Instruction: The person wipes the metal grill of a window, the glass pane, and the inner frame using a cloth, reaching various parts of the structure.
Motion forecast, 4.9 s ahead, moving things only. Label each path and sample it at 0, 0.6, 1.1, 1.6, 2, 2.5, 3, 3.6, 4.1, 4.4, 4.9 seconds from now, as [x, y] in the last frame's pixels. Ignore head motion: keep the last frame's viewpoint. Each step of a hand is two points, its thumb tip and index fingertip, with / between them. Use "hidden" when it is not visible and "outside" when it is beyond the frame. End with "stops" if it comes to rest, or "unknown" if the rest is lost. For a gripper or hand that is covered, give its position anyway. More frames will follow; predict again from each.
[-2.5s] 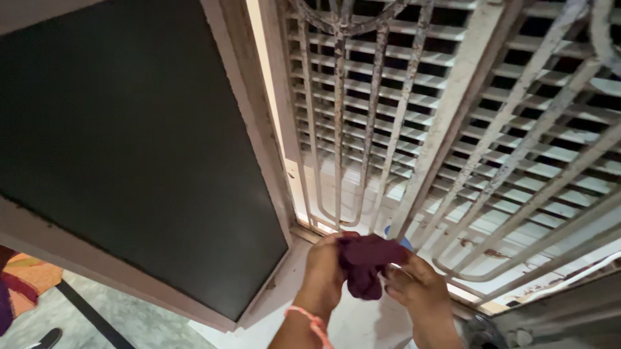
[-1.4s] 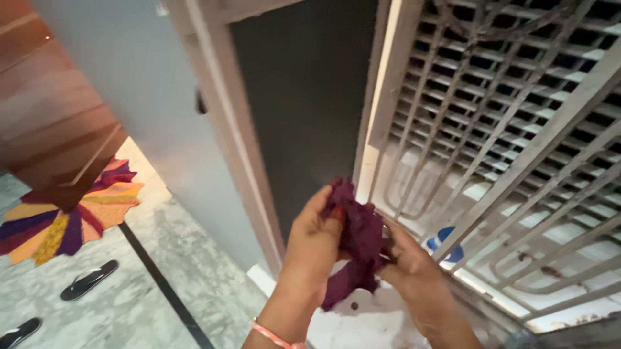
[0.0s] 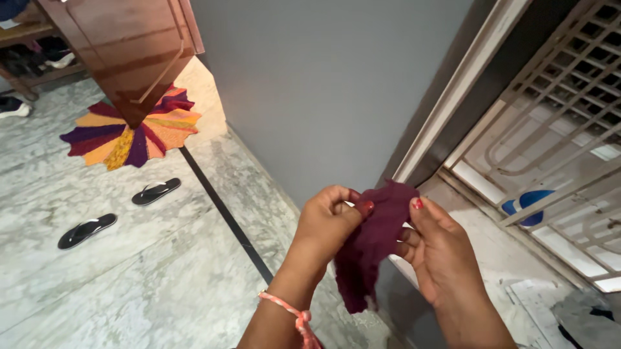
maroon cloth: [374, 238] [367, 237] [392, 217] [376, 245] [405, 257] [389, 230] [424, 221] [465, 250] [606, 213] outside outside
left hand: [369, 206]/[367, 207] [359, 208]/[359, 173] [386, 213]/[388, 187] [364, 193]/[372, 179] [406, 210]/[418, 198] [382, 190]/[395, 177] [411, 176]/[431, 153] [445, 187]/[470, 165] [574, 235]/[581, 177] [620, 121]/outside outside
right hand: [417, 203]/[397, 197] [400, 225]/[390, 220] [403, 235]/[399, 216] [455, 256]/[453, 237] [475, 281]/[572, 222] [413, 273]/[456, 206] [390, 295]/[400, 274] [475, 250]/[469, 229] outside outside outside

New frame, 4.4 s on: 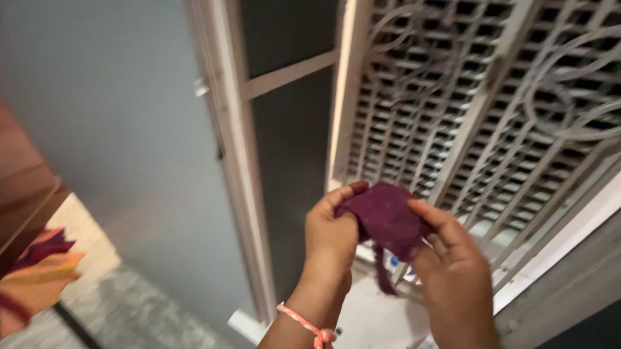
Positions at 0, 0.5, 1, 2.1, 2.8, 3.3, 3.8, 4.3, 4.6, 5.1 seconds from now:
maroon cloth: [386, 221] [559, 154] outside outside outside outside [607, 60] outside [528, 116] [536, 110]
left hand: [357, 214]/[366, 188] [507, 157]/[522, 119] [594, 91]/outside [575, 103]/outside [573, 103]/outside [577, 99]/outside [545, 70]/[592, 36] [534, 67]/[564, 40] [536, 71]/[559, 49] [528, 77]/[545, 61]
right hand: [414, 236]/[413, 210] [562, 173]/[564, 138] outside outside outside outside [612, 71]/[620, 42] outside [534, 123]/[550, 103] [535, 116]/[549, 93]

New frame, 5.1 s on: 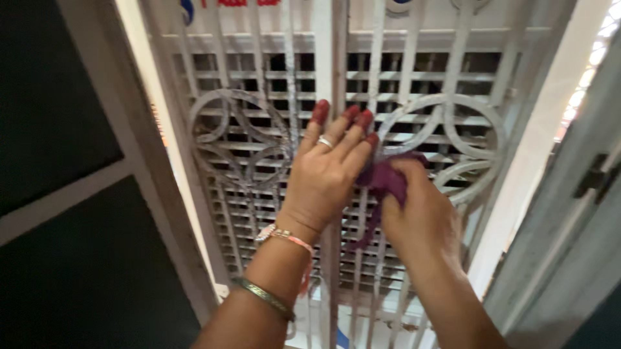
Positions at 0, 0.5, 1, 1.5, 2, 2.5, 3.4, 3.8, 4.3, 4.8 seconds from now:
maroon cloth: [384, 184] [419, 224] [377, 290] [391, 227] [413, 280] [422, 259] [449, 268] [417, 338] [420, 251] outside
left hand: [360, 156]/[370, 136] [356, 206]/[381, 182] [352, 282]/[365, 266] [366, 253]/[364, 224] [383, 305]/[384, 281] [410, 288]/[407, 252] [433, 295]/[443, 259] [416, 347]/[402, 313] [399, 269]/[404, 239] outside/[362, 332]
right hand: [386, 191]/[391, 164] [422, 233]/[428, 206] [374, 303]/[382, 278] [399, 236]/[412, 208] [414, 286]/[427, 272] [414, 275]/[426, 265] [445, 269]/[465, 261] [422, 348]/[428, 333] [417, 265]/[435, 238] outside

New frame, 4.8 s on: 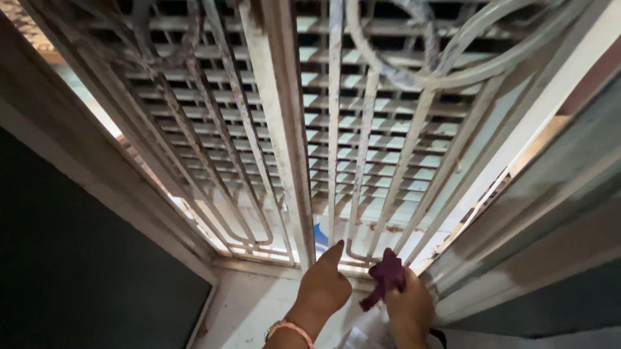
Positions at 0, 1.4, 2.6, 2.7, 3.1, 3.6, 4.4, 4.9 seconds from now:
maroon cloth: [386, 275] [372, 279] [329, 271] [330, 278] [335, 275] [332, 241] [328, 293] [306, 210]
left hand: [336, 275]/[340, 241] [349, 303]/[353, 272] [327, 299]/[325, 269] [324, 299]/[324, 272] [333, 292]/[329, 265] [321, 258]/[316, 235] [296, 284]/[298, 271] [277, 236]/[277, 207]
right hand: [391, 279]/[398, 269] [377, 288]/[384, 266] [327, 277]/[330, 250] [334, 281]/[339, 250] [331, 289]/[335, 262] [332, 242]/[337, 224] [335, 293]/[333, 275] [302, 208]/[309, 181]

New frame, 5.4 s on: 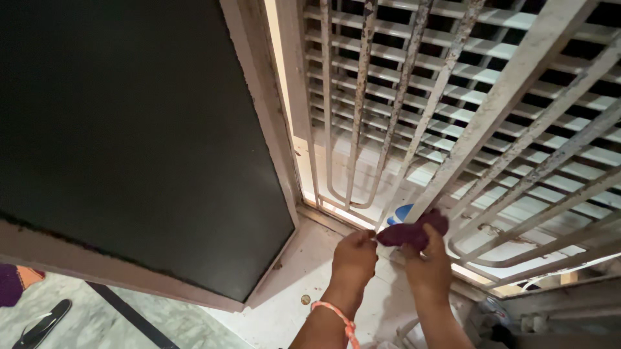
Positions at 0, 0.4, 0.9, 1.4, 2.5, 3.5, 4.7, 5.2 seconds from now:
maroon cloth: [413, 232] [377, 223] [419, 74] [382, 175] [374, 204] [363, 238] [365, 217] [366, 218]
left hand: [372, 240]/[377, 233] [365, 228]/[362, 226] [399, 87]/[390, 59] [371, 183]/[367, 183] [377, 221]/[372, 209] [317, 239]/[327, 210] [337, 223]/[335, 205] [342, 221]/[342, 210]
right hand: [405, 244]/[426, 224] [375, 238]/[376, 211] [412, 136]/[466, 62] [383, 207]/[412, 168] [381, 234]/[389, 188] [371, 240]/[374, 236] [361, 230]/[361, 216] [362, 233]/[365, 212]

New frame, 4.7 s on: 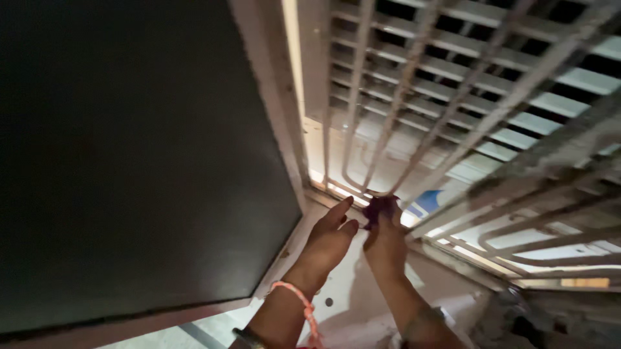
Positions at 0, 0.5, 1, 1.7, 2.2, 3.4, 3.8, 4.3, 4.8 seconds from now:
maroon cloth: [380, 210] [381, 212] [328, 180] [431, 265] [474, 267] hidden hidden hidden hidden
left hand: [353, 227]/[349, 202] [359, 224]/[356, 207] [343, 208]/[338, 187] [368, 234]/[360, 220] [407, 265]/[405, 251] unknown
right hand: [376, 226]/[376, 210] [377, 229]/[380, 204] [341, 179]/[328, 180] [418, 291]/[429, 267] [443, 282]/[457, 266] unknown

